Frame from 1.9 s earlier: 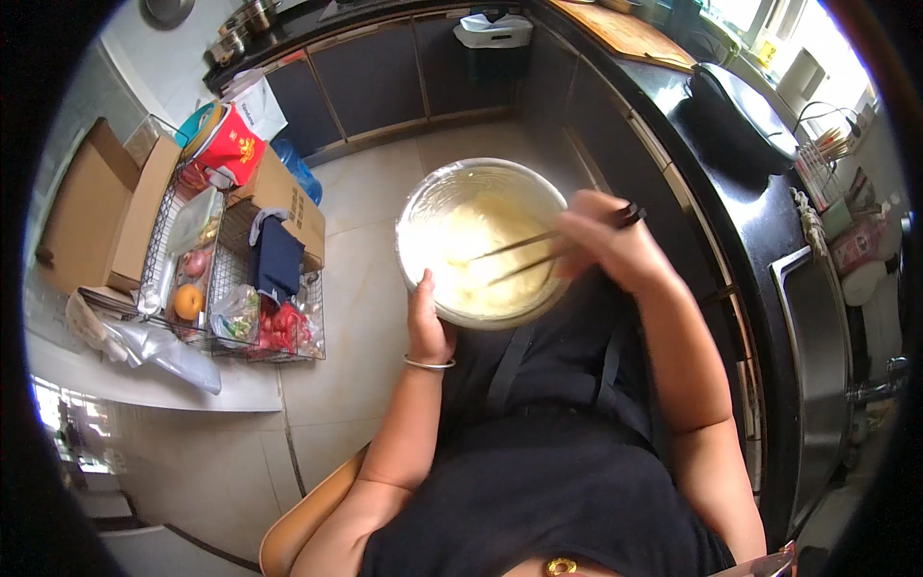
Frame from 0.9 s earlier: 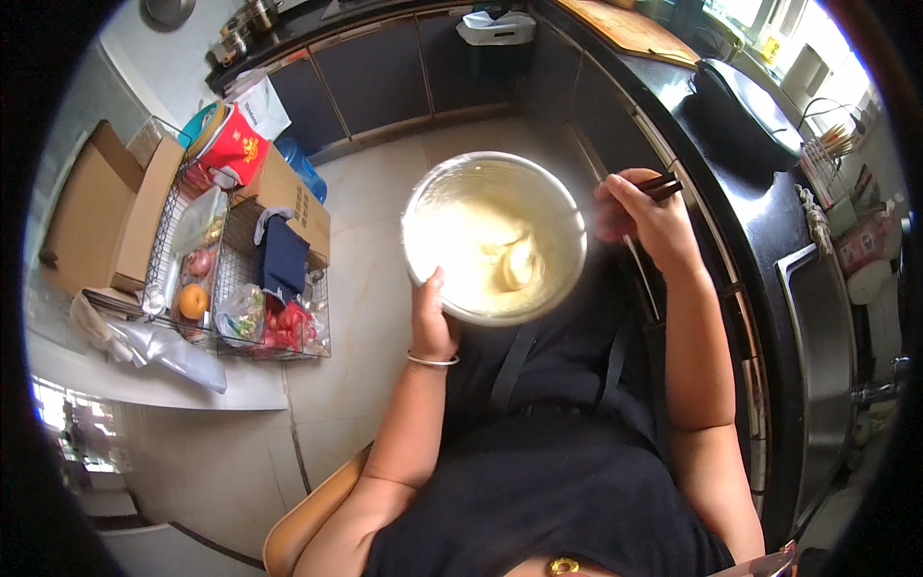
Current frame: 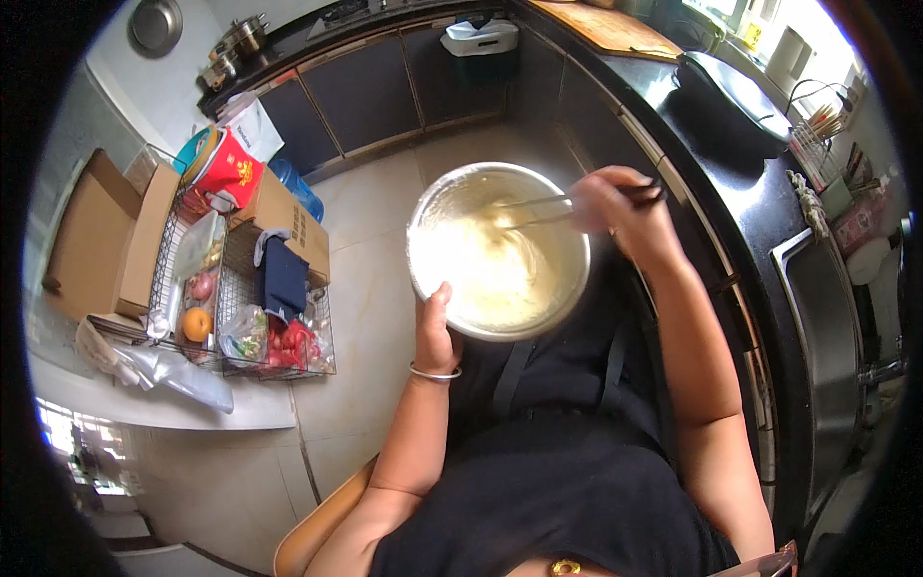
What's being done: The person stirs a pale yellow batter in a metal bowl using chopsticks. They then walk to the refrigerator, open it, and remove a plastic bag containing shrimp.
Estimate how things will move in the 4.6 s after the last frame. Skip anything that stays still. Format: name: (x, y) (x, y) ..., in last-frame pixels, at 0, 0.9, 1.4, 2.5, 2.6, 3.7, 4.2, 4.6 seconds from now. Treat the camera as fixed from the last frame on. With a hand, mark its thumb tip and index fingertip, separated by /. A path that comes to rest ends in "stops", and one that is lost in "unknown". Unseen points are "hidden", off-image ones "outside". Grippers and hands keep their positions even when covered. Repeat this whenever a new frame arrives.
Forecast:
metal bowl of batter: (498, 251) (493, 249) (499, 249) (494, 252) (477, 256) (485, 254) (503, 250) (477, 253)
pair of dark chopsticks: (577, 206) (559, 237) (568, 213) (560, 242) (562, 255) (561, 250) (569, 224) (576, 245)
right hand: (590, 179)/(579, 189) (555, 220)/(547, 228) (574, 196)/(568, 207) (579, 204)/(574, 217) (581, 204)/(577, 218) (579, 208)/(570, 220) (581, 197)/(571, 212) (582, 197)/(574, 214)

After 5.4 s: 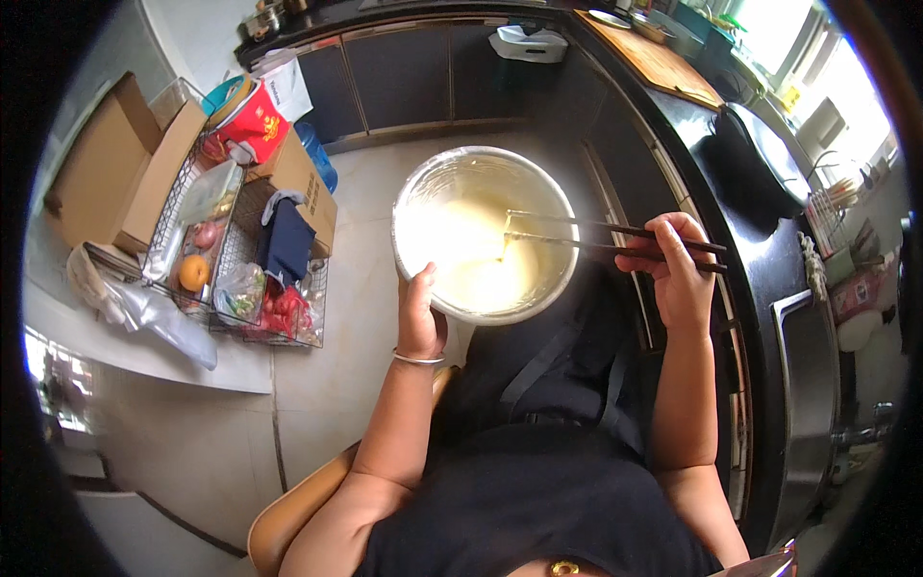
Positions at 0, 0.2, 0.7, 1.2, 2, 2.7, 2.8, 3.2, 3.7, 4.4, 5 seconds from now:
metal bowl of batter: (485, 235) (485, 233) (444, 218) (447, 226) (448, 237) (456, 238) (469, 237) (491, 240) (473, 231) (489, 235) (508, 235)
pair of dark chopsticks: (613, 238) (605, 238) (553, 228) (553, 247) (561, 246) (548, 256) (565, 225) (542, 236) (582, 224) (547, 260) (546, 229)
left hand: (421, 266)/(434, 247) (420, 266)/(433, 244) (388, 262)/(397, 236) (407, 272)/(401, 247) (404, 270)/(408, 252) (415, 267)/(423, 249) (423, 268)/(430, 250) (441, 273)/(438, 249) (433, 268)/(438, 246) (455, 259)/(438, 229) (460, 262)/(450, 233)
right hand: (663, 225)/(653, 223) (649, 231)/(640, 228) (628, 217)/(602, 218) (601, 219)/(583, 224) (574, 219)/(570, 231) (575, 217)/(564, 231) (577, 209)/(564, 219) (567, 220)/(552, 230) (594, 190)/(580, 205) (587, 221)/(580, 236) (591, 218)/(583, 223)

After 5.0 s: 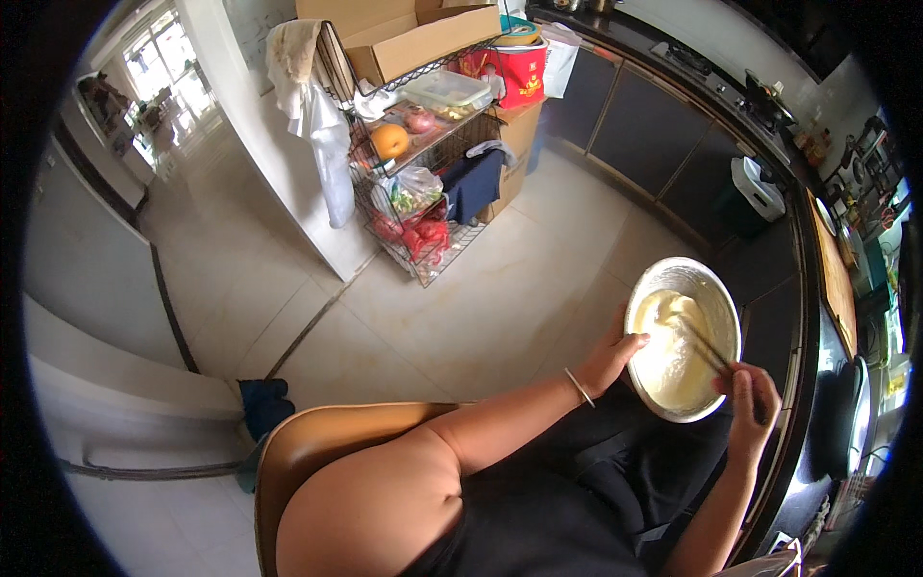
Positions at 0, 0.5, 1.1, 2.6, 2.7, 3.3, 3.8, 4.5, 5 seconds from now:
metal bowl of batter: (682, 339) (669, 322) (674, 333) (684, 337) (679, 331) (682, 333) (671, 325) (682, 340) (663, 323)
pair of dark chopsticks: (714, 358) (724, 395) (701, 383) (734, 356) (702, 373) (706, 372) (741, 382) (743, 361) (726, 387)
left hand: (639, 330)/(640, 300) (634, 325)/(633, 294) (636, 326)/(635, 296) (643, 330)/(642, 298) (636, 325)/(636, 295) (636, 326)/(636, 295) (636, 325)/(636, 293) (637, 330)/(642, 301) (618, 314)/(632, 308)
right hand: (748, 374)/(738, 374) (764, 378)/(752, 385) (754, 380)/(741, 384) (767, 372)/(753, 371) (752, 377)/(739, 378) (746, 377)/(734, 377) (770, 374)/(757, 376) (762, 370)/(749, 370) (760, 371)/(748, 372)

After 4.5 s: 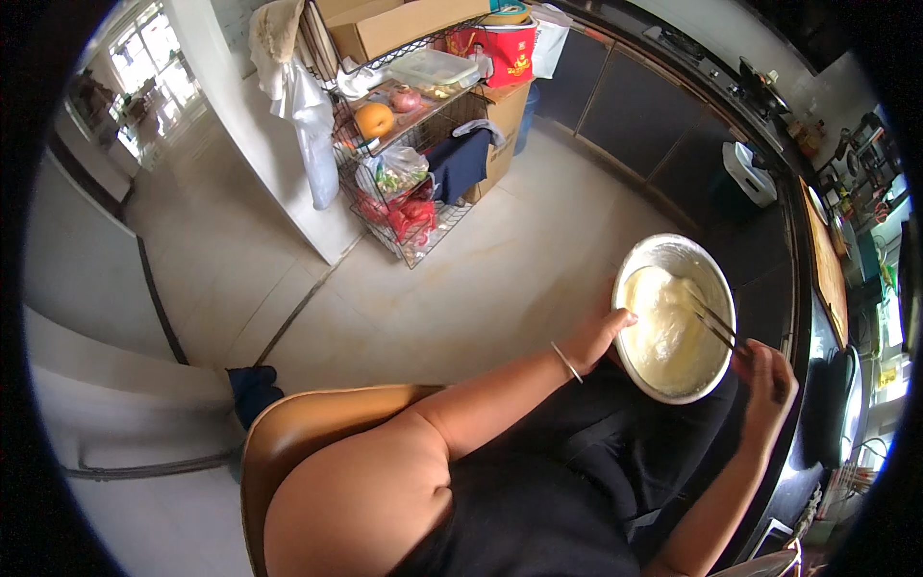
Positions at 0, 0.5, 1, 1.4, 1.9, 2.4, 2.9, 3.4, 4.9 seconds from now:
pair of dark chopsticks: (736, 342) (744, 369) (742, 363) (746, 380) (746, 359) (766, 369) (742, 378) (762, 371) (759, 367)
left hand: (627, 308)/(631, 279) (608, 292)/(621, 286) (604, 293)/(619, 289) (605, 293)/(618, 288) (606, 298)/(619, 293) (607, 299)/(619, 292) (607, 299)/(620, 292) (605, 291)/(618, 281) (607, 301)/(617, 293)
right hand: (755, 351)/(742, 351) (753, 352)/(741, 352) (737, 354)/(724, 352) (754, 361)/(740, 361) (735, 360)/(724, 356) (753, 356)/(744, 361) (731, 377)/(721, 380) (742, 396)/(747, 389) (723, 364)/(719, 368)

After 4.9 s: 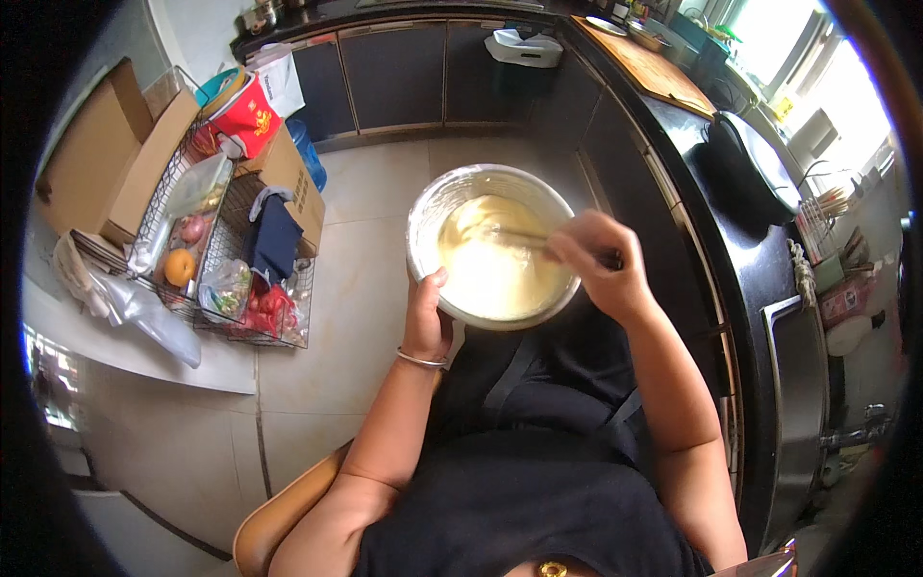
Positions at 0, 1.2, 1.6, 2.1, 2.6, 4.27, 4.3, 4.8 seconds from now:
metal bowl of batter: (493, 247) (554, 54) (635, 45) (647, 42) (647, 42) hidden hidden hidden
pair of dark chopsticks: (551, 244) outside outside outside hidden hidden hidden hidden
left hand: (427, 271)/(438, 252) (514, 97)/(513, 100) (615, 73)/(615, 74) (595, 118)/(577, 123) (279, 285)/(289, 300) unknown
right hand: (565, 243)/(567, 247) (609, 77)/(609, 83) (662, 83)/(666, 58) (649, 115)/(645, 102) (421, 110)/(412, 113) (83, 407)/(89, 403) (91, 396)/(98, 393) (149, 285)/(151, 286)

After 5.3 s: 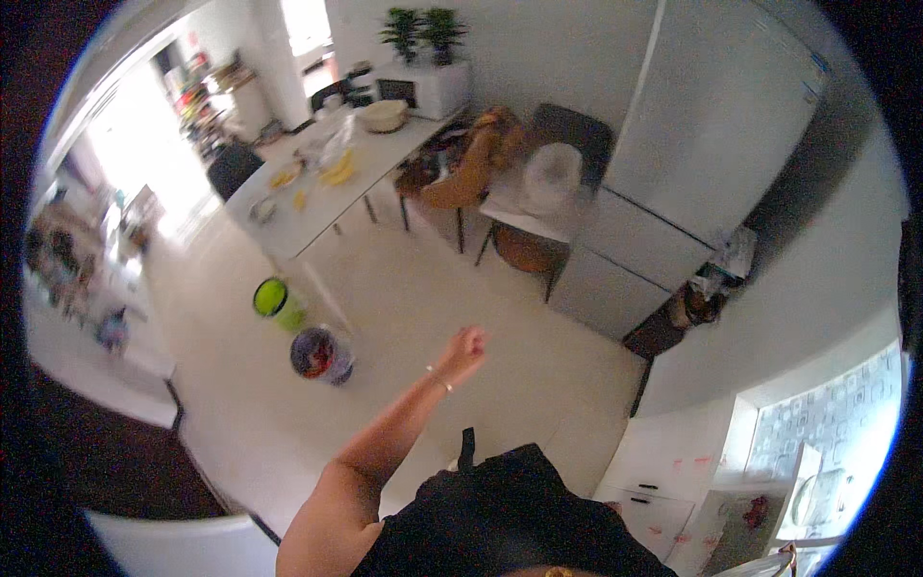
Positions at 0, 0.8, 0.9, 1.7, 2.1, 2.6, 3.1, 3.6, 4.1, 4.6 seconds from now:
grey upper refrigerator door: (710, 123) (718, 117) (715, 114) (809, 238) (810, 255) (780, 170) stops
left hand: (484, 352)/(488, 337) (633, 167)/(623, 154) (635, 165)/(624, 157) (628, 214)/(633, 212) (657, 161)/(649, 136) (666, 149)/(651, 126) (655, 157)/(657, 142) (629, 154)/(631, 148) stops
right hand: (589, 501)/(592, 503) (630, 378)/(627, 382) (615, 383)/(611, 388) (684, 374)/(680, 371) (711, 406)/(710, 393) (671, 286)/(666, 291) (690, 192)/(688, 195) (672, 192)/(668, 194) (671, 199)/(668, 204) (669, 204)/(666, 209)

